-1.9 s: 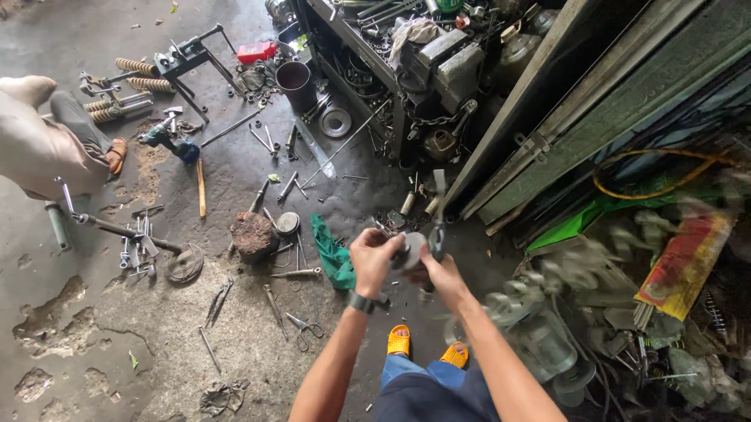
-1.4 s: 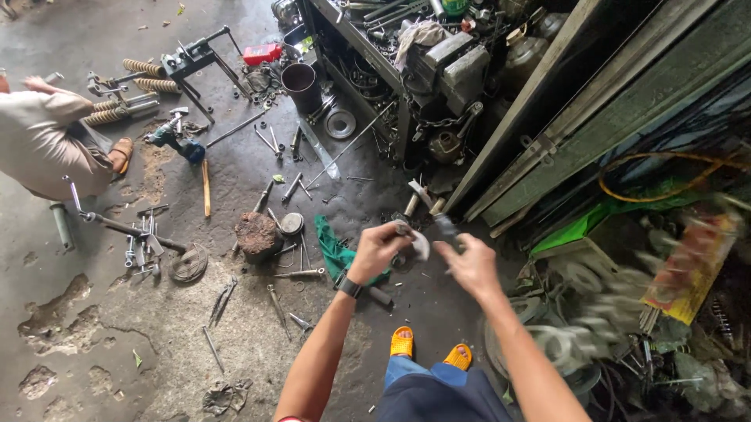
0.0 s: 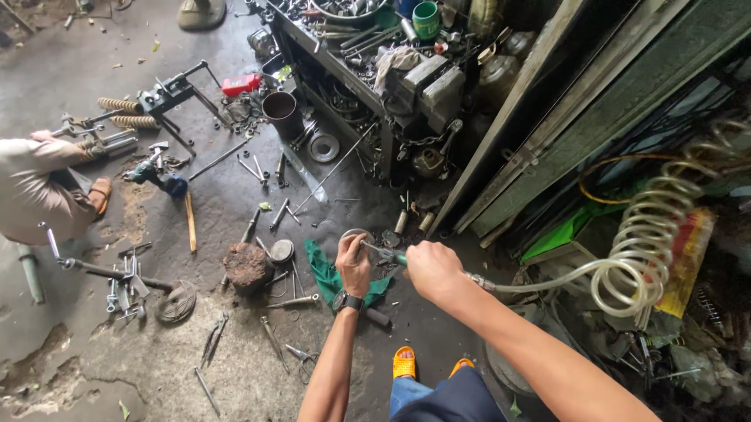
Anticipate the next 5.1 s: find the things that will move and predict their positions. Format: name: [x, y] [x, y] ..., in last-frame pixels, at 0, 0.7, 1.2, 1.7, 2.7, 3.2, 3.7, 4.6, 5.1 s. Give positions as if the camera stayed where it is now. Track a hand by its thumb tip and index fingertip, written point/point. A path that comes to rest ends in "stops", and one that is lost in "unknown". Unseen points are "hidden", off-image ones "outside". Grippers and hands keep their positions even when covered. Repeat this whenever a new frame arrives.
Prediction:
metal crankshaft half (disc with shaft): [358, 243] [351, 229] [356, 236] [359, 237] [361, 237] [362, 238] [363, 238] [365, 233] [368, 233]
green-handled air blow gun with coiled hose: [395, 257] [395, 240] [396, 247] [399, 246] [401, 246] [402, 246] [403, 247] [424, 235] [426, 233]
left hand: [364, 245]/[364, 234] [358, 232]/[356, 220] [362, 235]/[362, 223] [366, 235]/[364, 223] [368, 236]/[365, 223] [369, 236]/[366, 222] [370, 236]/[368, 223] [376, 232]/[370, 221] [378, 233]/[372, 223]
right hand: [408, 276]/[419, 268] [404, 265]/[422, 255] [406, 272]/[425, 262] [408, 273]/[428, 263] [410, 273]/[429, 263] [410, 273]/[430, 262] [412, 275]/[431, 264] [431, 258]/[465, 257] [432, 255]/[464, 252]

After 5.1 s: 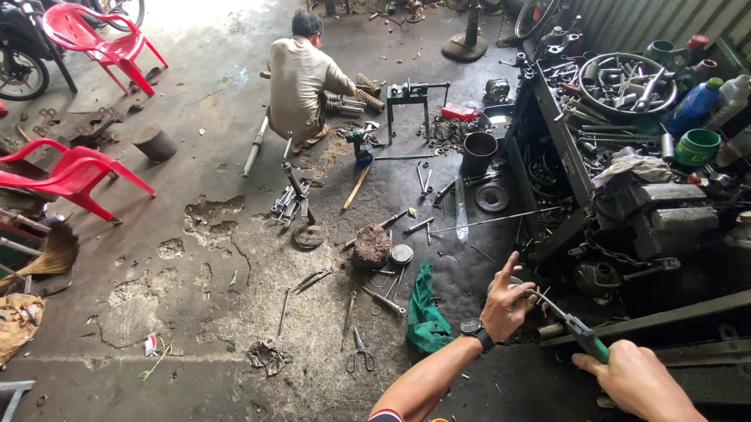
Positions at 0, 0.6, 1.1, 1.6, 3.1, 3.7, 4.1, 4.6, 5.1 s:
metal crankshaft half (disc with shaft): [522, 292] [522, 298] [517, 300] [518, 300] [559, 342] [592, 368] [583, 364] [576, 365] [510, 306]
green-handled air blow gun with coiled hose: [583, 334] [580, 341] [568, 336] [568, 336] [622, 364] [655, 396] [638, 397] [610, 396] [606, 393]
left hand: [532, 299]/[534, 287] [534, 305]/[536, 291] [528, 303]/[532, 293] [529, 302]/[533, 293] [516, 292]/[542, 287] [514, 307]/[524, 291] [552, 344]/[560, 335] [550, 345]/[557, 336] [500, 292]/[507, 294]
right hand: [576, 358]/[614, 383] [572, 366]/[611, 383] [562, 364]/[595, 370] [561, 365]/[594, 373] [603, 357]/[577, 336] [640, 384]/[603, 354] [610, 378]/[621, 359] [573, 377]/[622, 360] [599, 407]/[616, 404]

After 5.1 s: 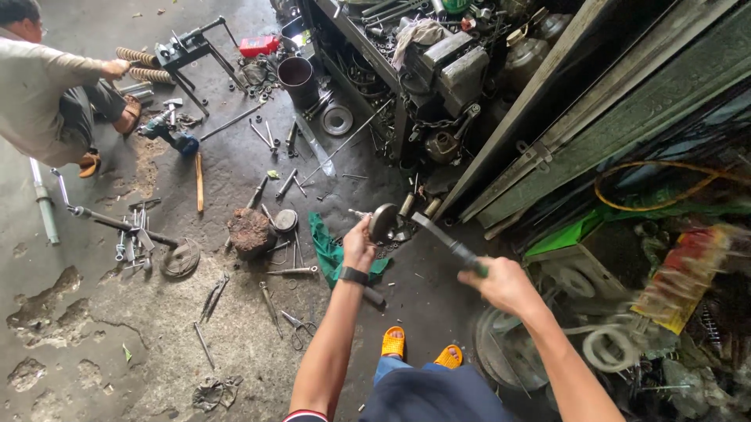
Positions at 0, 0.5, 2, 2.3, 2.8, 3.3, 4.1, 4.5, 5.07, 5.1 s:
metal crankshaft half (disc with shaft): [380, 222] [399, 228] [380, 228] [378, 230] [380, 229] [387, 233] [388, 232] [380, 222] [379, 211] [379, 211]
green-handled air blow gun with coiled hose: [464, 254] [445, 225] [435, 249] [428, 251] [427, 255] [433, 264] [432, 268] [462, 271] [443, 247] [443, 247]
left hand: [367, 215]/[373, 213] [386, 219]/[389, 205] [368, 213]/[373, 206] [369, 209]/[374, 215] [379, 216]/[378, 218] [381, 221]/[361, 196] [374, 214]/[371, 212] [376, 215]/[375, 206] [387, 220]/[391, 206] [387, 220]/[391, 207]
right hand: [462, 270]/[474, 258] [437, 233]/[426, 251] [436, 272]/[464, 284] [430, 275]/[453, 274] [432, 277]/[450, 273] [433, 284]/[457, 288] [435, 290]/[454, 288] [456, 288]/[467, 282] [443, 271]/[475, 272] [443, 270]/[474, 271]

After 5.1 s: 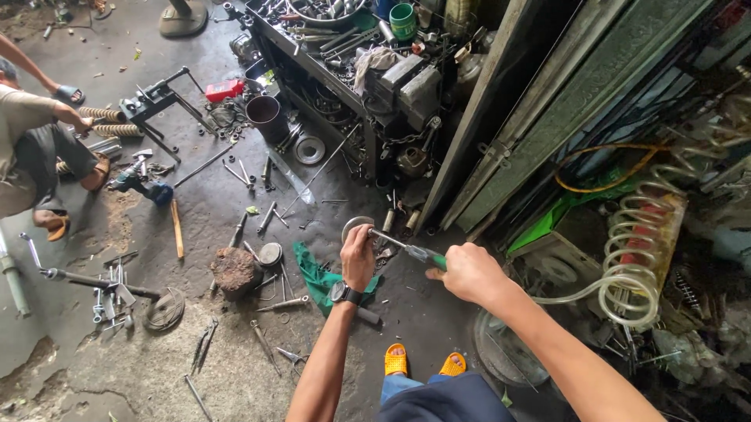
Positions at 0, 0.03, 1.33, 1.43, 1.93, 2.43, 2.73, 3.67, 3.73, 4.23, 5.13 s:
metal crankshaft half (disc with shaft): [359, 231] [359, 230] [372, 235] stops
green-handled air blow gun with coiled hose: [424, 254] [423, 254] [408, 242] [408, 244] [412, 242] [413, 235] [414, 236] [414, 238] [415, 236] [414, 238] [421, 245]
right hand: [427, 277]/[457, 273] [427, 276]/[456, 272] [419, 266]/[435, 258] [419, 265]/[435, 258] [422, 266]/[442, 261] [423, 260]/[447, 259] [423, 260]/[445, 255] [426, 260]/[445, 254] [425, 260]/[445, 253] [427, 261]/[445, 256] [428, 264]/[455, 269]

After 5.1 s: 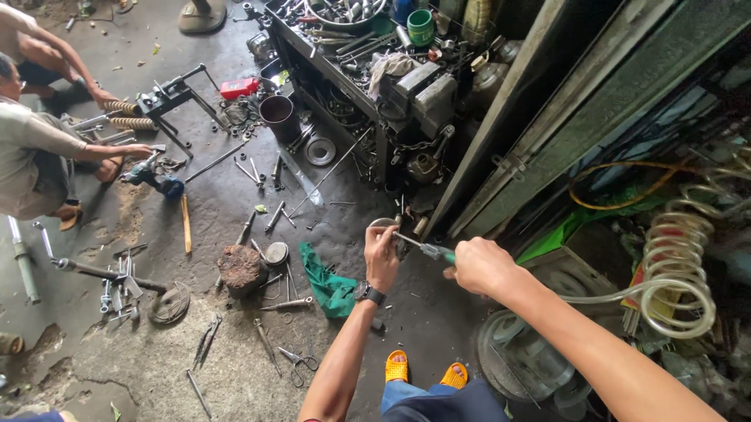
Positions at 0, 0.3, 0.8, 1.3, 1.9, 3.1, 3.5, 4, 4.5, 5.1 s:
metal crankshaft half (disc with shaft): [386, 234] [396, 242] [412, 255] [407, 237] [405, 237] [414, 252] [430, 257] [485, 276] [568, 306] [559, 323]
green-handled air blow gun with coiled hose: [438, 253] [434, 249] [431, 252] [437, 244] [443, 246] [457, 264] [510, 256] [528, 276] [611, 295] [599, 302]
left hand: [390, 242]/[396, 226] [394, 242]/[398, 227] [407, 251]/[409, 237] [406, 240]/[410, 227] [407, 243]/[412, 229] [415, 257]/[424, 243] [418, 249]/[420, 237] [465, 252]/[465, 242] [468, 259]/[499, 249] [486, 278]/[491, 259]
right hand: [445, 273]/[472, 279] [445, 272]/[466, 277] [462, 271]/[459, 264] [451, 269]/[464, 261] [456, 271]/[472, 266] [473, 291]/[488, 285] [497, 275]/[517, 285] [515, 274]/[492, 269] [599, 294]/[557, 276] [590, 306]/[541, 289]

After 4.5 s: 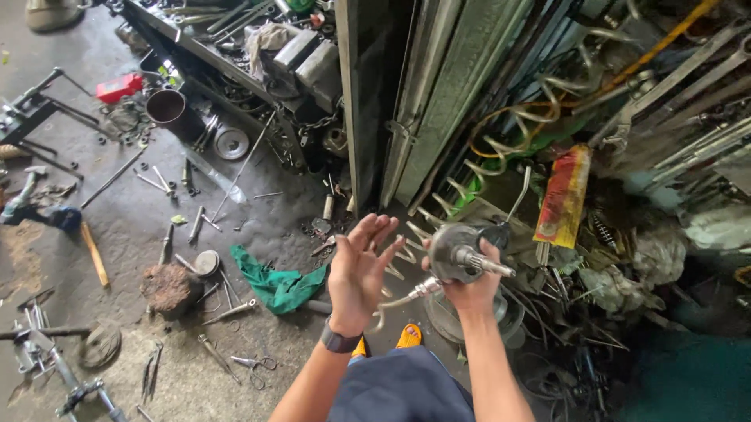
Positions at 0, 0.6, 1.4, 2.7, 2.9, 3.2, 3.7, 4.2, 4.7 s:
metal crankshaft half (disc with shaft): [461, 254] [455, 273] [357, 226] [320, 225] [328, 239] [345, 254] [363, 250] [373, 242] [321, 218]
green-handled air blow gun with coiled hose: [495, 236] [486, 245] [431, 234] [397, 235] [404, 242] [407, 253] [404, 252] [416, 221] [408, 245]
left hand: [344, 236]/[377, 218] [374, 248]/[380, 228] [351, 229]/[349, 223] [306, 225]/[312, 218] [313, 235]/[325, 227] [327, 247]/[341, 240] [351, 248]/[357, 241] [354, 223]/[363, 215] [301, 210]/[309, 212]
right hand: [486, 237]/[448, 228] [479, 250]/[435, 244] [407, 230]/[412, 219] [382, 250]/[399, 247] [389, 249]/[391, 243] [382, 257]/[376, 239] [375, 266]/[383, 229] [406, 224]/[392, 225] [405, 258]/[416, 248]

